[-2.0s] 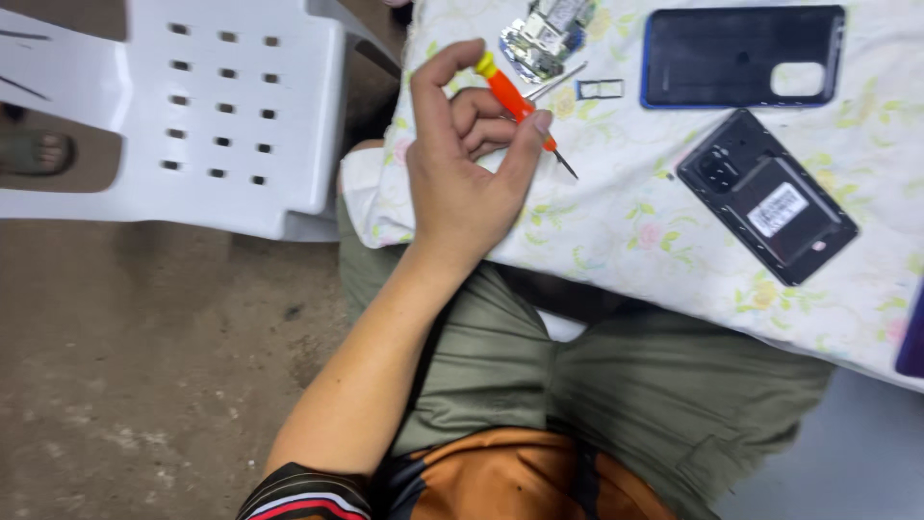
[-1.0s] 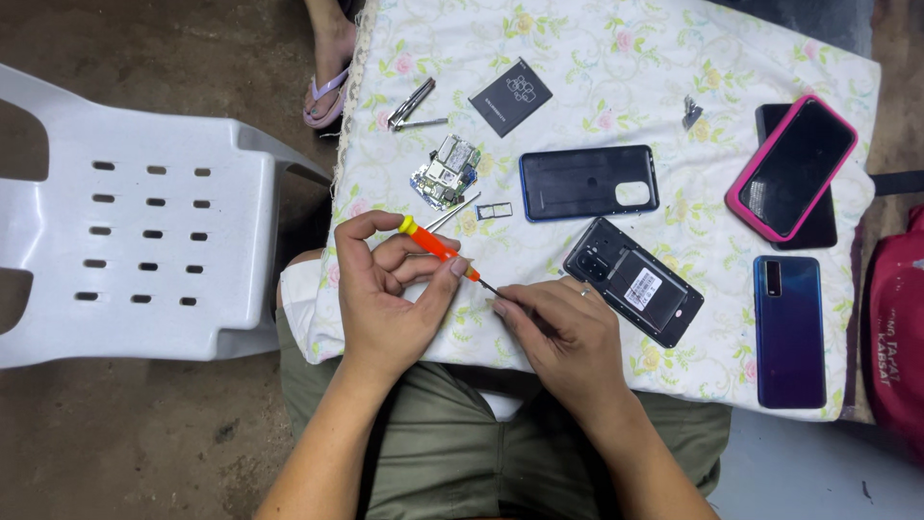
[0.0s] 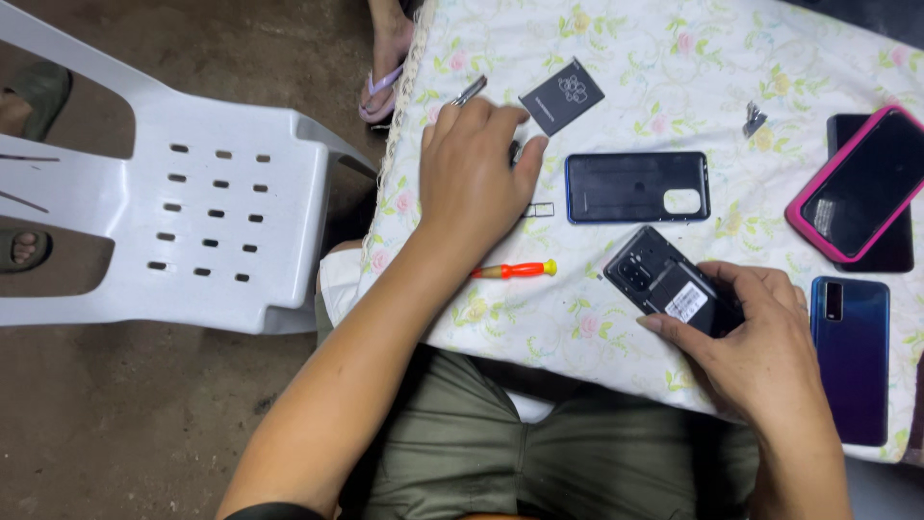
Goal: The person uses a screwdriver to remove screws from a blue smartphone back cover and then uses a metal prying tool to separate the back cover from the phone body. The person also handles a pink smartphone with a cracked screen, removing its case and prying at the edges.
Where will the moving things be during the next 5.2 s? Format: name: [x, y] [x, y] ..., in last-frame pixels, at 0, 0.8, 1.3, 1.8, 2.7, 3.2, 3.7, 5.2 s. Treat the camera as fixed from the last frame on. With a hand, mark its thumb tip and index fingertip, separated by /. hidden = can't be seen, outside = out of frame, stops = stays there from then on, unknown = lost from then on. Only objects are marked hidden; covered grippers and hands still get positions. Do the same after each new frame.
black smartphone body: [671, 289] [689, 374] [679, 392] [674, 406] [682, 390] [665, 387] [665, 394] [703, 378]
flat black phone battery: [562, 97] [648, 326] [680, 424] [667, 430] [679, 418] [691, 408] [652, 426] [689, 397]
left hand: [543, 149]/[525, 125] [617, 356]/[620, 317] [649, 478]/[662, 438] [652, 477]/[629, 413] [665, 481]/[659, 426] [649, 422]/[705, 394] [595, 454]/[625, 425] [624, 314]/[605, 250]
right hand: [651, 328]/[710, 274] [695, 371]/[681, 344] [739, 399]/[684, 367] [688, 428]/[665, 392] [712, 418]/[666, 388] [698, 419]/[653, 386] [708, 426]/[657, 386] [699, 408]/[689, 378]

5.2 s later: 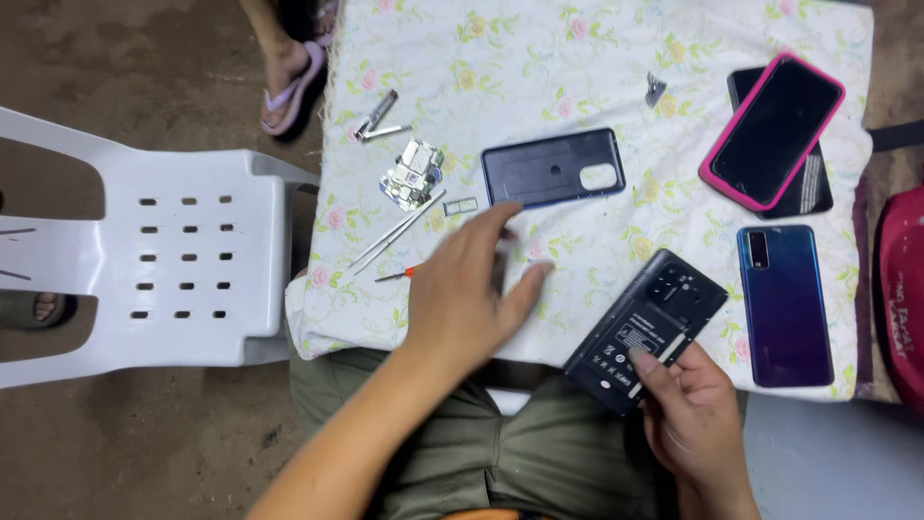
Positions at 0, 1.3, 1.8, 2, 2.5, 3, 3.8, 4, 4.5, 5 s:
black smartphone body: [645, 331] [655, 309] [666, 325] [633, 335] [637, 336] [670, 330] [678, 414] [687, 417] [639, 447] [662, 428]
flat black phone battery: [635, 351] [639, 327] hidden hidden hidden hidden hidden hidden hidden hidden
blue phone back cover: [553, 169] [543, 184] [627, 318] [629, 331] [637, 332] [670, 328] [679, 419] [687, 423] [639, 450] [662, 427]
left hand: [545, 277]/[518, 221] [537, 220]/[543, 190] [626, 374]/[610, 288] [636, 397]/[615, 305] [627, 413]/[608, 315] [613, 397]/[614, 420] [626, 444]/[639, 406] [624, 439]/[637, 406] [621, 467]/[634, 436] [609, 429]/[612, 411]
right hand: [645, 359]/[634, 333] [648, 342]/[649, 302] [674, 347]/[640, 306] [696, 345]/[634, 312] [647, 358]/[640, 323] [675, 361]/[662, 329] [812, 410]/[752, 401] [826, 423]/[751, 407] [725, 443]/[665, 428] [744, 411]/[696, 385]

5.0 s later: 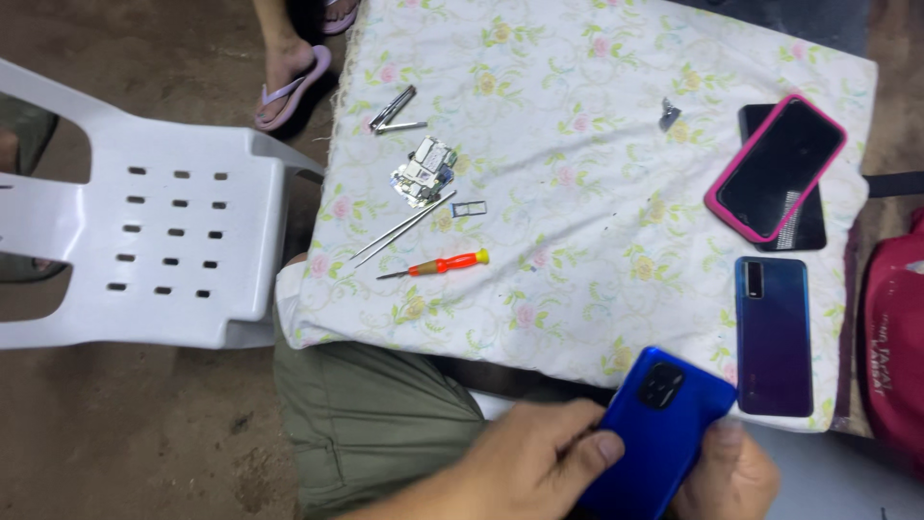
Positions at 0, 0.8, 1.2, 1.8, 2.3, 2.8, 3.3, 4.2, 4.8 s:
black smartphone body: [653, 439] [660, 345] [630, 312] stops
blue phone back cover: [653, 438] [660, 345] [630, 312] stops
small SIM card tray: [469, 208] [480, 214] [494, 239] [516, 300] [510, 307] [584, 376] [587, 369] [582, 363] [579, 364]
teal-purple gradient smartphone: [772, 335] [772, 335] [764, 315] [764, 325] [797, 394] [642, 430] [624, 434] stops
left hand: [606, 436]/[607, 419] [468, 222]/[464, 211] [471, 246]/[472, 242] [495, 302]/[501, 298] [497, 306]/[498, 303] [577, 376]/[574, 364] [593, 374]/[584, 359] [584, 372]/[573, 361] [574, 373]/[571, 354]
right hand: [728, 427]/[681, 401] [693, 277]/[697, 322] [719, 300]/[791, 283] [713, 319]/[811, 309] [820, 388]/[761, 303] [672, 408]/[639, 387] [657, 410]/[612, 386] [642, 416]/[617, 389] [647, 414]/[610, 386]

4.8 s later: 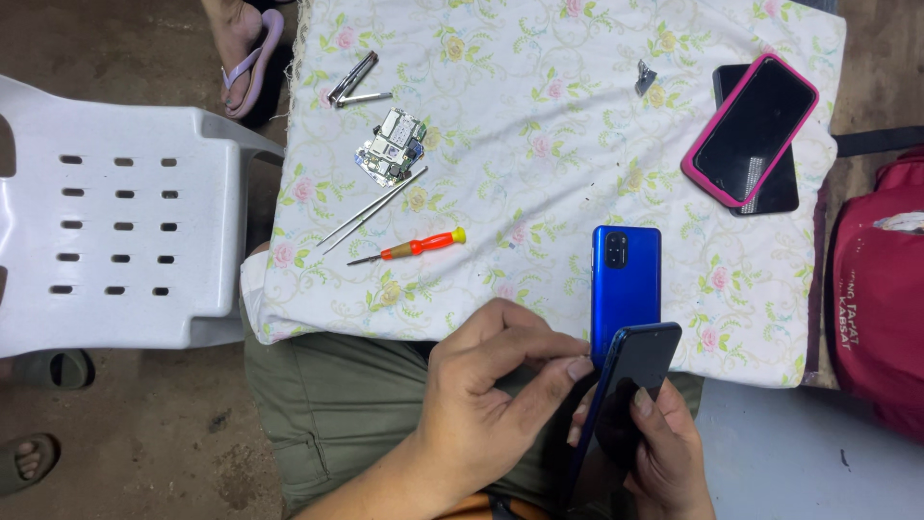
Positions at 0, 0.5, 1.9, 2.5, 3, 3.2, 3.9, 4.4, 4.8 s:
small SIM card tray: [593, 360] [587, 352] [573, 352] [564, 363] [565, 366] [590, 365] [578, 359] hidden hidden
left hand: [577, 363]/[574, 343] [573, 361]/[571, 338] [566, 357]/[554, 349] [563, 368]/[568, 352] [570, 382]/[570, 352] [578, 374]/[577, 353] [578, 367]/[570, 355] [574, 368]/[590, 328] [569, 353]/[593, 329]
right hand: [642, 395]/[604, 368] [640, 391]/[602, 368] [624, 395]/[594, 371] [623, 393]/[599, 367] [647, 391]/[610, 374] [644, 395]/[605, 379] [624, 401]/[600, 374] [627, 396]/[589, 367] [628, 396]/[583, 383]

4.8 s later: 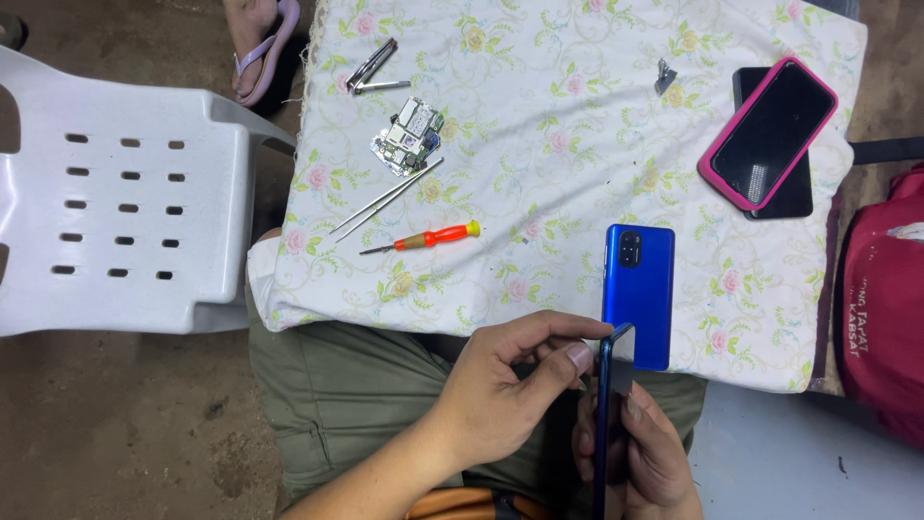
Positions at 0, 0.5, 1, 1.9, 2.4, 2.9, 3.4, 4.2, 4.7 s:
teal-purple gradient smartphone: [612, 419] [620, 417] [658, 395] [672, 412] [666, 416] [661, 406] [654, 403] [692, 302] [649, 278]
left hand: [582, 356]/[608, 332] [597, 365]/[605, 328] [621, 468]/[605, 404] [601, 458]/[596, 453] [604, 462]/[582, 460] [601, 455]/[587, 455] [600, 459]/[586, 455] [556, 356]/[554, 322] [499, 268]/[493, 260]
right hand: [635, 400]/[589, 385] [634, 400]/[589, 371] [694, 385]/[666, 344] [731, 409]/[708, 313] [716, 410]/[702, 318] [693, 392]/[689, 317] [690, 387]/[670, 323] [651, 336]/[699, 275] [594, 301]/[669, 239]

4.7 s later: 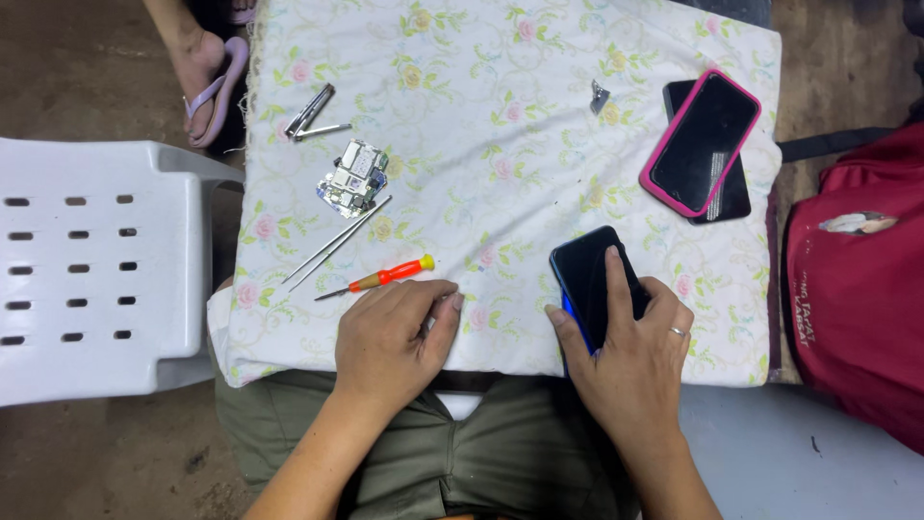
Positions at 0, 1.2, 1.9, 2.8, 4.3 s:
teal-purple gradient smartphone: [603, 292] [733, 287] [733, 345] stops
smartphone in pink case: [700, 143] [700, 143] [696, 151] [623, 84] [589, 70]
left hand: [454, 301]/[448, 293] [458, 309]/[450, 301] [448, 318]/[441, 312] [537, 103]/[563, 114] [544, 111]/[541, 121]
right hand: [555, 319]/[616, 253] [683, 308]/[766, 246] [635, 179]/[759, 135] [659, 127]/[673, 15] [629, 76]/[593, 60]

